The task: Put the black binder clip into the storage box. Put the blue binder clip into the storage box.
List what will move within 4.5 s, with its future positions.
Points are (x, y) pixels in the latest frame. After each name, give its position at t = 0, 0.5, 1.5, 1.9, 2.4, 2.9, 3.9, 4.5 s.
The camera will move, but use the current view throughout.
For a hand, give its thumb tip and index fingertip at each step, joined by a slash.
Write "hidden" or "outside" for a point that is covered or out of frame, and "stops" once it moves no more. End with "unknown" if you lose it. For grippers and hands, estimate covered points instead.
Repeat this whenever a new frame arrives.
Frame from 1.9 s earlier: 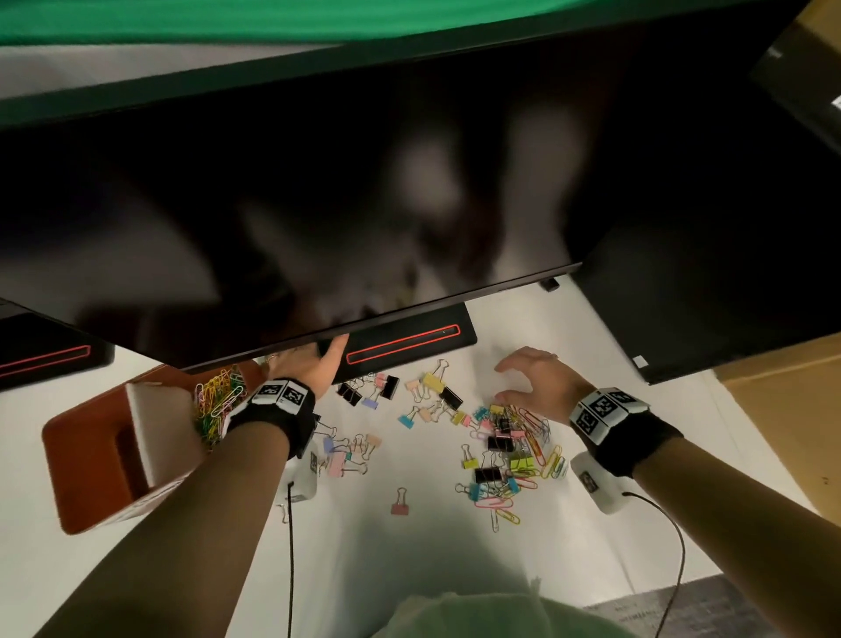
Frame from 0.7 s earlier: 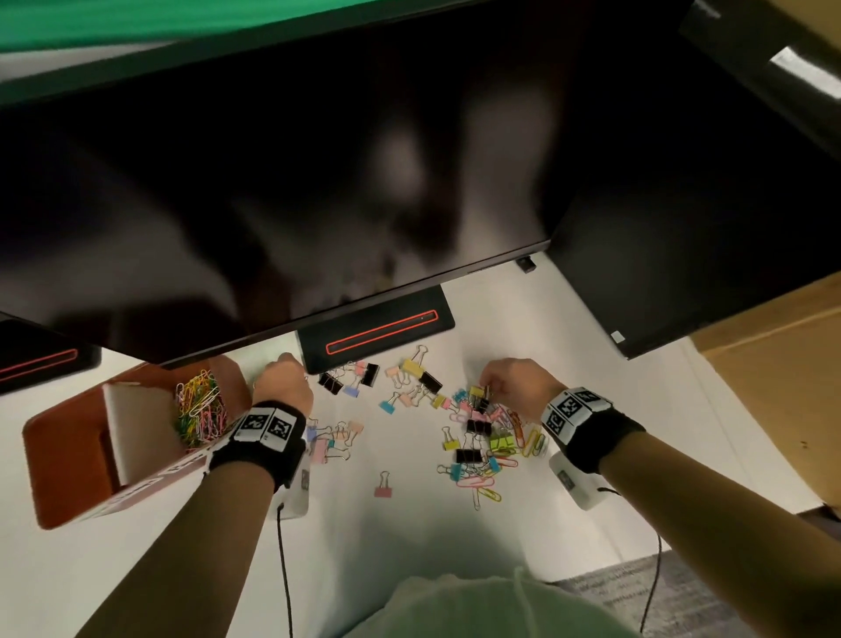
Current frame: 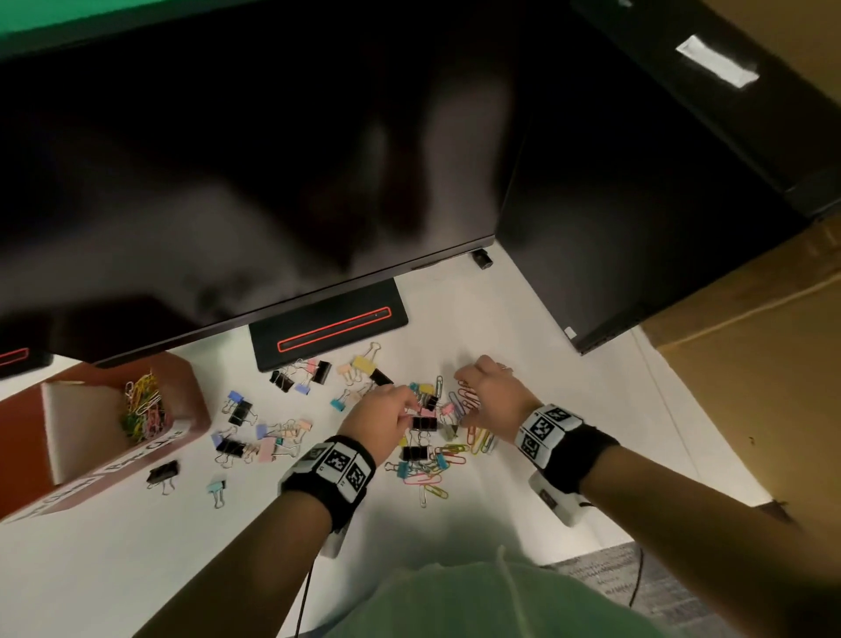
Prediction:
left hand: (408, 413)/(418, 403) (404, 404)/(409, 397) (422, 477)/(431, 458) (399, 454)/(395, 454) (296, 439)/(293, 444) (107, 425)/(101, 421) (412, 420)/(411, 390) (389, 387)/(398, 362)
right hand: (460, 424)/(458, 374) (465, 388)/(453, 377) (440, 388)/(427, 378) (436, 381)/(436, 381) (386, 362)/(383, 362) (96, 396)/(112, 385) (437, 382)/(423, 371) (439, 383)/(438, 374)

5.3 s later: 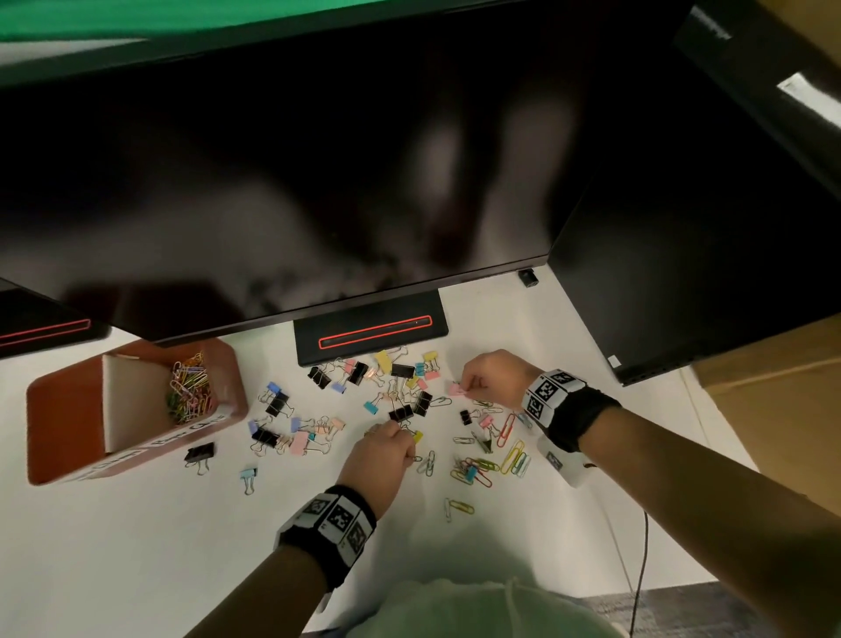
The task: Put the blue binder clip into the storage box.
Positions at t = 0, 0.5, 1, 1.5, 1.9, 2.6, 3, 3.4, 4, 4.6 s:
yellow paper clip: (461, 506) (461, 506) (461, 506) (461, 506) (463, 506) (403, 483) hidden hidden hidden hidden
left hand: (412, 449)/(413, 450) (434, 458)/(429, 441) (418, 454)/(417, 451) (427, 476)/(430, 475) (456, 497)/(460, 486) (401, 476)/(401, 478) (224, 428)/(226, 427) (160, 411)/(151, 385) (343, 450)/(355, 418) (490, 456)/(499, 433)
right hand: (466, 394)/(462, 389) (489, 411)/(480, 397) (483, 402)/(474, 395) (487, 403)/(480, 399) (446, 403)/(428, 388) (444, 412)/(435, 393) (376, 407)/(380, 406) (149, 390)/(164, 370) (425, 405)/(421, 380) (522, 470)/(504, 421)

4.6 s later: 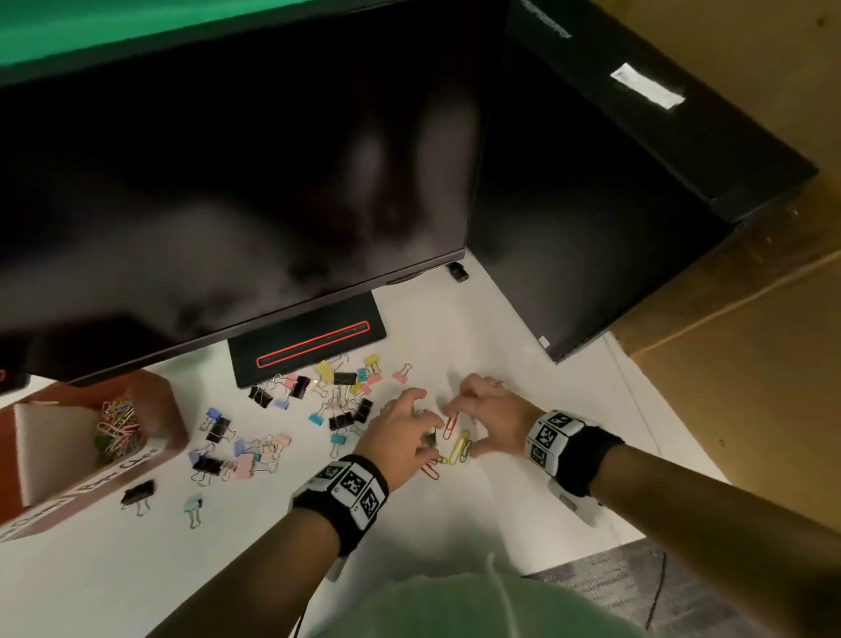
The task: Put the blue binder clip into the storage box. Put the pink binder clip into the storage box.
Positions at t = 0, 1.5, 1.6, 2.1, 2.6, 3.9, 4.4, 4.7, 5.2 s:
left hand: (435, 449)/(442, 425) (407, 435)/(406, 425) (406, 429)/(409, 425) (399, 426)/(404, 425) (390, 429)/(401, 429) (401, 478)/(403, 455) (385, 455)/(384, 453) (382, 455)/(380, 448) (387, 456)/(388, 448)
right hand: (468, 458)/(448, 413) (458, 415)/(452, 417) (464, 417)/(457, 416) (445, 431)/(440, 427) (449, 433)/(446, 432) (444, 435)/(431, 428) (436, 430)/(432, 428) (436, 429)/(430, 427) (402, 417)/(403, 415)

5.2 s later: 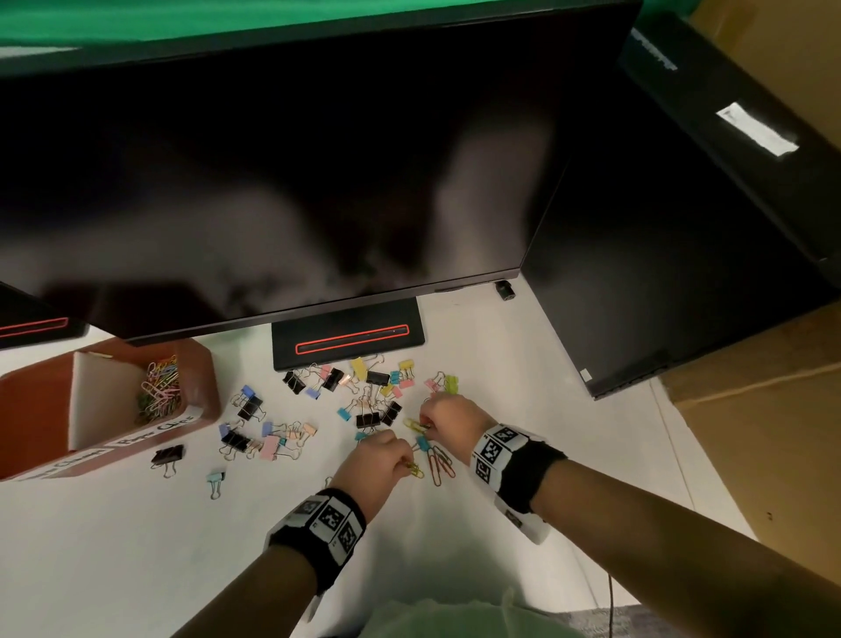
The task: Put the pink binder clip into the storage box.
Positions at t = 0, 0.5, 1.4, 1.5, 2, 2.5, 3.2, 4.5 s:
red paper clip: hidden hidden hidden hidden (439, 462) (436, 451) (479, 438) (382, 414)
left hand: (409, 464)/(411, 455) (390, 462)/(390, 462) (112, 403)/(130, 372) (158, 411)/(176, 389) (395, 460)/(411, 429) (407, 437)/(417, 421) (438, 460)/(444, 457) (372, 466)/(363, 468)
right hand: (429, 427)/(430, 425) (433, 425)/(423, 428) (122, 394)/(130, 362) (183, 403)/(188, 380) (425, 481)/(445, 439) (452, 451)/(446, 448) (493, 438)/(485, 436) (395, 408)/(393, 409)

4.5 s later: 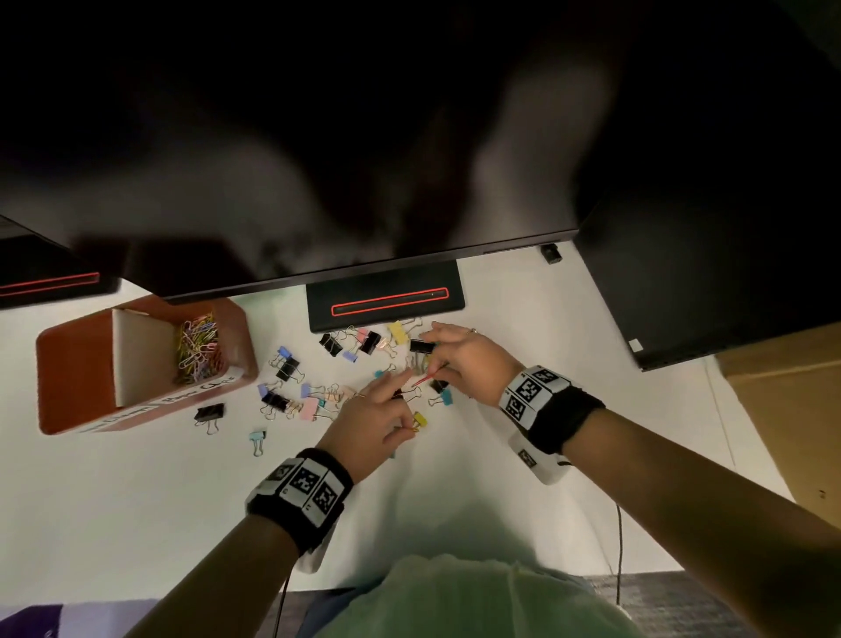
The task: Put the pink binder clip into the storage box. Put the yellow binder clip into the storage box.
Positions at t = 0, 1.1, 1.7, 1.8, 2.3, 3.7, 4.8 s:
black binder clip: (210, 413) (210, 413) (210, 413) (210, 413) hidden (215, 453) (101, 361)
black binder clip: (275, 400) (275, 400) (275, 400) (275, 400) (290, 424) (272, 408) hidden
black binder clip: (286, 368) (286, 368) (286, 368) (286, 368) (286, 368) (290, 402) hidden
left hand: (414, 431)/(405, 432) (280, 421)/(277, 423) (140, 366)/(140, 347) (156, 407)/(158, 392) (260, 465)/(270, 427) (208, 468)/(203, 461) (242, 432)/(260, 396)
right hand: (436, 374)/(434, 374) (376, 385)/(373, 383) (162, 348)/(166, 322) (182, 357)/(188, 340) (290, 432)/(284, 412) (273, 403)/(275, 402) (312, 375)/(320, 340)

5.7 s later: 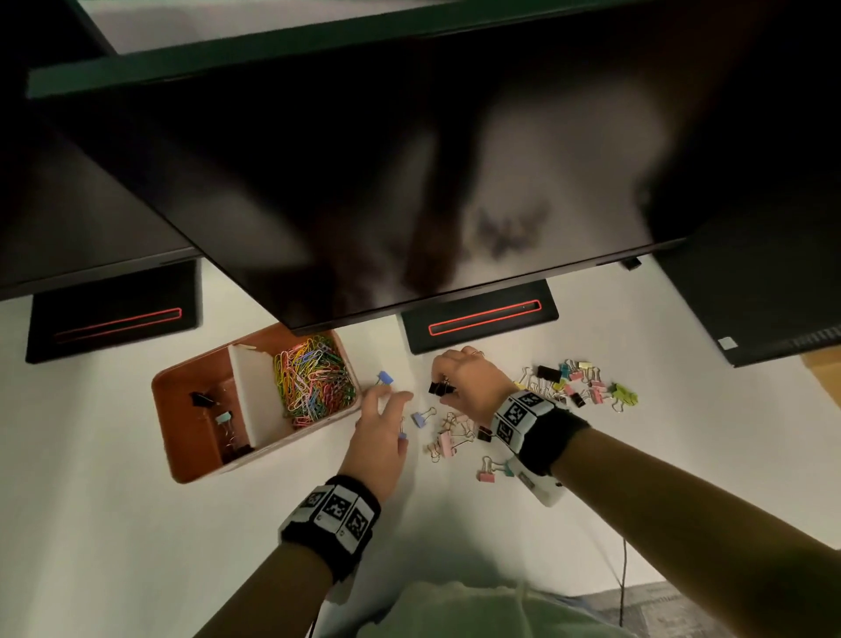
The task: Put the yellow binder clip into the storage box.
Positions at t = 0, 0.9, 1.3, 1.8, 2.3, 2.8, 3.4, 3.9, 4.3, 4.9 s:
blue binder clip: (385, 379) (376, 466) (355, 485) hidden hidden hidden hidden hidden hidden hidden
black binder clip: (440, 388) (443, 406) (427, 401) (191, 412) hidden hidden hidden hidden hidden hidden
black binder clip: (485, 433) (485, 433) (485, 433) (485, 433) (485, 433) (481, 423) (474, 422) (197, 412) hidden hidden
blue binder clip: (419, 418) (419, 418) (419, 418) (419, 418) (419, 418) (402, 434) (381, 453) (155, 435) hidden hidden
left hand: (397, 436)/(411, 395) (383, 470)/(382, 464) (364, 491)/(369, 484) (157, 408)/(179, 409) (371, 449)/(381, 430) (423, 450)/(431, 436) (398, 464)/(399, 458) (187, 425)/(192, 424) (199, 420)/(220, 404) (454, 471)/(462, 435)
right hand: (444, 397)/(438, 381) (450, 414)/(440, 398) (432, 410)/(423, 394) (179, 433)/(184, 394) (448, 420)/(440, 384) (473, 437)/(466, 424) (459, 413)/(455, 415) (221, 406)/(218, 401) (280, 392)/(281, 373) (503, 436)/(488, 396)

